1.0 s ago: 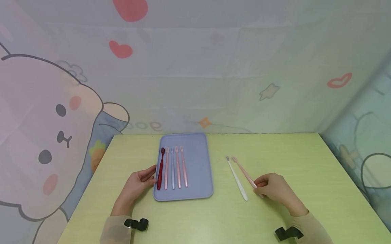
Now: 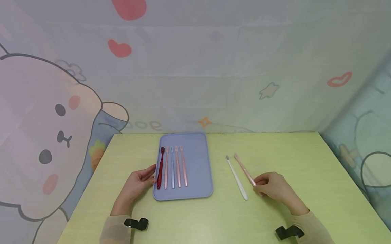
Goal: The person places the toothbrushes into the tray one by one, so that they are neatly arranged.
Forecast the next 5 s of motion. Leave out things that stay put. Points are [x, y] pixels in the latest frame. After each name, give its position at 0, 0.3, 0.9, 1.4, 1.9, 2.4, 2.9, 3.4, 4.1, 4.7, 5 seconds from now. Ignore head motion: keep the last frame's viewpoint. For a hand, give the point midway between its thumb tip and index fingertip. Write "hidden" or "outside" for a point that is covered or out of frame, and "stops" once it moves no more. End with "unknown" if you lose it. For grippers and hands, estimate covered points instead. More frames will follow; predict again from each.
pink toothbrush: [248, 176] [246, 173] [235, 172] [226, 171] [209, 165] [196, 162] [192, 164] stops
right hand: [248, 182] [246, 180] [234, 180] [226, 177] [211, 172] [199, 171] [195, 173] [194, 171] [192, 172] stops

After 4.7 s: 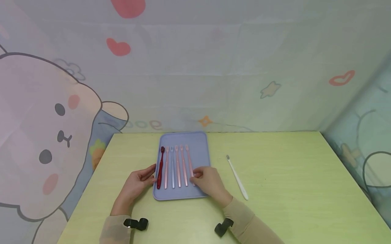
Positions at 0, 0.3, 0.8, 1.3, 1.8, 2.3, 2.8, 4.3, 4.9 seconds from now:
right hand: [191, 173] [191, 173] [191, 172] [192, 170] [210, 165] [237, 172] [234, 179] [235, 182] [235, 182]

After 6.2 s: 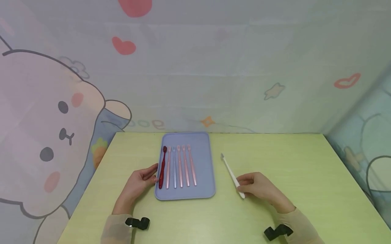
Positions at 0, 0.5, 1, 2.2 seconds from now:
white toothbrush: [233, 176] [217, 171] [205, 165] [200, 166]
right hand: [233, 181] [218, 177] [206, 172] [201, 171]

